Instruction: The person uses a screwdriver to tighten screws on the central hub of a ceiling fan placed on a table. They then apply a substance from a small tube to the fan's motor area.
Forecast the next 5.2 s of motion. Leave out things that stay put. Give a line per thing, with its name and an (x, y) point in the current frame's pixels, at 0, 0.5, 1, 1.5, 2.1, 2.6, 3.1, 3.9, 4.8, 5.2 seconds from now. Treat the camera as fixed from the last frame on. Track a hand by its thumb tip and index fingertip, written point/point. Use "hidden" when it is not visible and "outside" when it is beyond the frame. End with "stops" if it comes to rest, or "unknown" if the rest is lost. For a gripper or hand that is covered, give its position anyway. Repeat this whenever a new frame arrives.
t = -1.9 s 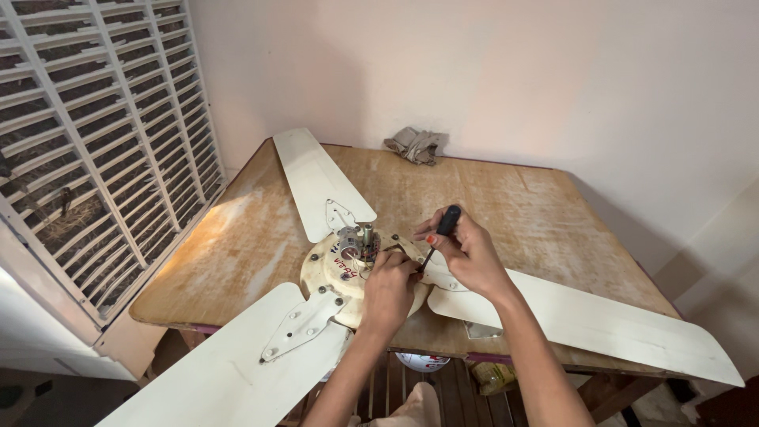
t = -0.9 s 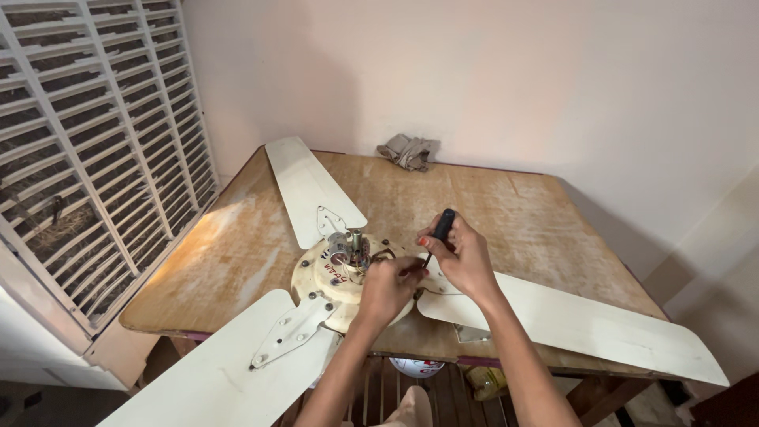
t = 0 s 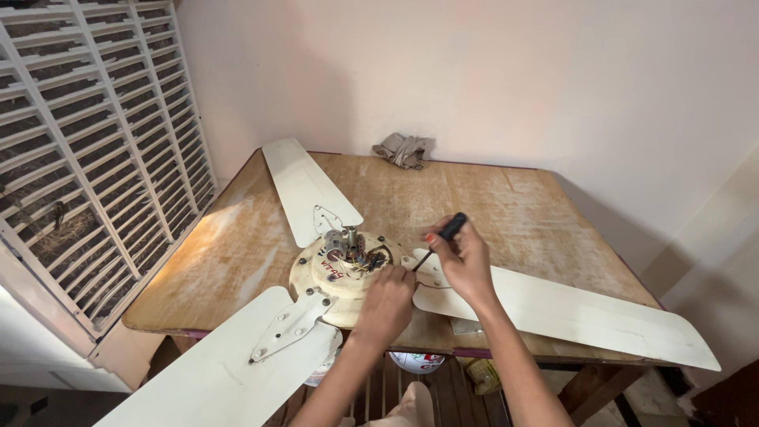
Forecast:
black-handled screwdriver: (444, 235) (441, 265) (438, 251) (429, 258) (447, 226) (451, 237) (444, 240) (437, 239) (428, 238) (430, 237)
small metal screw: hidden hidden (404, 256) (402, 258) hidden hidden hidden (403, 273) stops
left hand: (404, 295)/(411, 286) (412, 288)/(409, 283) (405, 262)/(402, 254) (397, 261)/(398, 253) (401, 268)/(405, 260) (397, 275)/(405, 267) (392, 280)/(405, 272) (393, 276)/(395, 254) (394, 278)/(402, 250) (403, 281)/(402, 249)
right hand: (432, 235)/(437, 227) (434, 279)/(427, 269) (418, 259)/(417, 253) (410, 260)/(409, 253) (447, 227)/(440, 228) (444, 238)/(446, 227) (448, 235)/(450, 222) (443, 234)/(442, 223) (437, 233)/(430, 222) (439, 232)/(431, 220)

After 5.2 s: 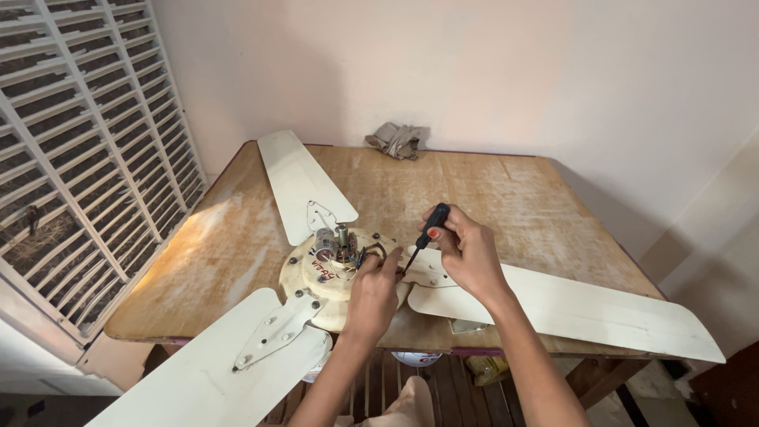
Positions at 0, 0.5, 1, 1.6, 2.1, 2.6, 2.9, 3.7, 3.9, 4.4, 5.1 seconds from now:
black-handled screwdriver: (426, 236) (424, 236) (423, 236) (414, 235) (415, 232) (414, 234) (416, 235) (417, 240) (418, 241) (417, 238) (411, 235)
left hand: (399, 281)/(397, 248) (395, 279)/(398, 271) (395, 276)/(397, 271) (401, 279)/(399, 272) (411, 262)/(408, 251) (406, 267)/(410, 257) (410, 274)/(408, 260) (399, 282)/(394, 259) (401, 282)/(393, 260) (402, 283)/(393, 254) (400, 281)/(389, 261)
right hand: (436, 230)/(427, 218) (435, 230)/(427, 220) (429, 229)/(427, 217) (413, 222)/(423, 207) (413, 222)/(423, 212) (412, 230)/(407, 201) (418, 225)/(413, 208) (404, 230)/(426, 215) (409, 225)/(415, 199) (415, 226)/(417, 207) (409, 214)/(407, 191)

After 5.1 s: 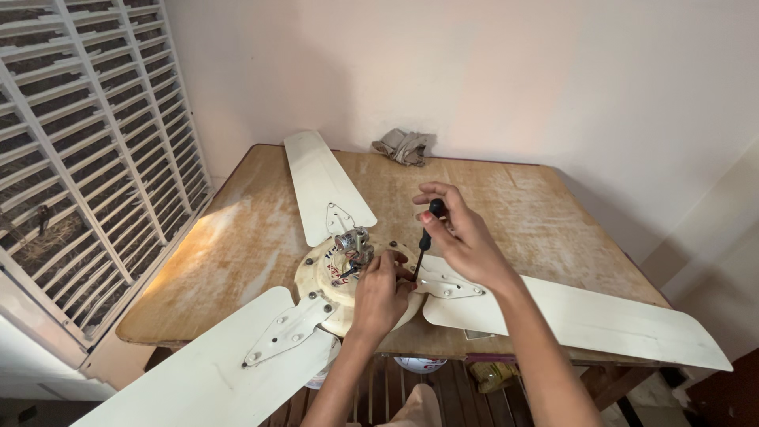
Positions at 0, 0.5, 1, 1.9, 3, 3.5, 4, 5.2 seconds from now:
left hand: (410, 283)/(400, 263) (395, 281)/(394, 238) (426, 261)/(417, 242) (424, 261)/(421, 248) (424, 264)/(422, 256) stops
right hand: (425, 216)/(422, 194) (427, 220)/(439, 206) (414, 222)/(445, 219) (435, 220)/(451, 213) (432, 233)/(438, 198) (426, 232)/(431, 198) (434, 237)/(424, 209) (436, 235)/(428, 216)

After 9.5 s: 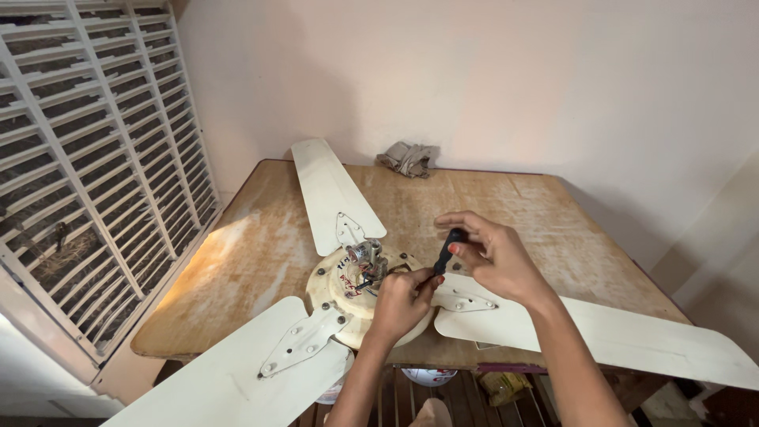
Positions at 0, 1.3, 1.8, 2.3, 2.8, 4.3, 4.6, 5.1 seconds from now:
right hand: (453, 248)/(438, 227) (431, 249)/(448, 235) (449, 243)/(442, 228) (441, 247)/(448, 234) (447, 245)/(450, 225) (439, 249)/(446, 233) (444, 252)/(440, 233) (447, 259)/(453, 252)

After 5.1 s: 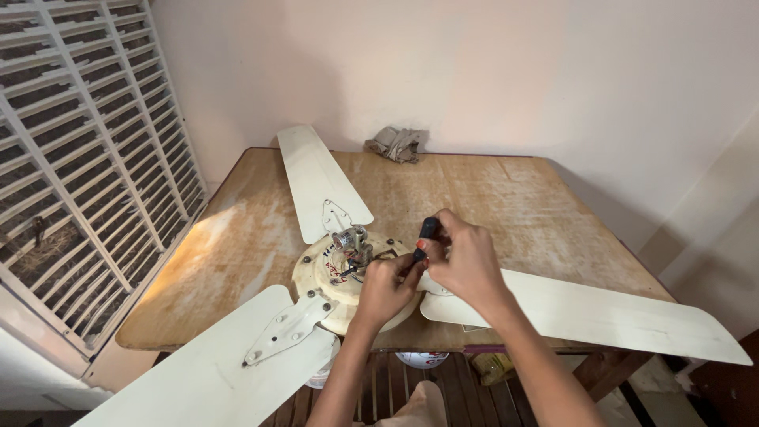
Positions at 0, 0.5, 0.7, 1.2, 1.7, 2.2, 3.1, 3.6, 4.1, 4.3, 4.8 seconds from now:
black-handled screwdriver: (422, 247) (419, 255) (417, 262) (397, 230) (379, 207) (363, 219) (412, 232) (415, 223) (406, 223) (399, 214) (409, 208)
left hand: (419, 265)/(420, 262) (417, 276)/(417, 266) (393, 288)/(393, 259) (339, 283)/(333, 267) (325, 251)/(324, 250) (327, 250)/(328, 251) (356, 271)/(337, 234) (336, 270)/(333, 234) (333, 265)/(331, 232) (331, 261)/(331, 233) (326, 254)/(330, 240)
right hand: (429, 242)/(435, 235) (414, 261)/(419, 251) (413, 272)/(412, 255) (391, 254)/(362, 228) (354, 218)/(360, 205) (340, 226)/(356, 220) (425, 216)/(408, 217) (423, 194)/(410, 215) (410, 212)/(403, 210) (398, 215)/(393, 206) (399, 202)/(408, 209)

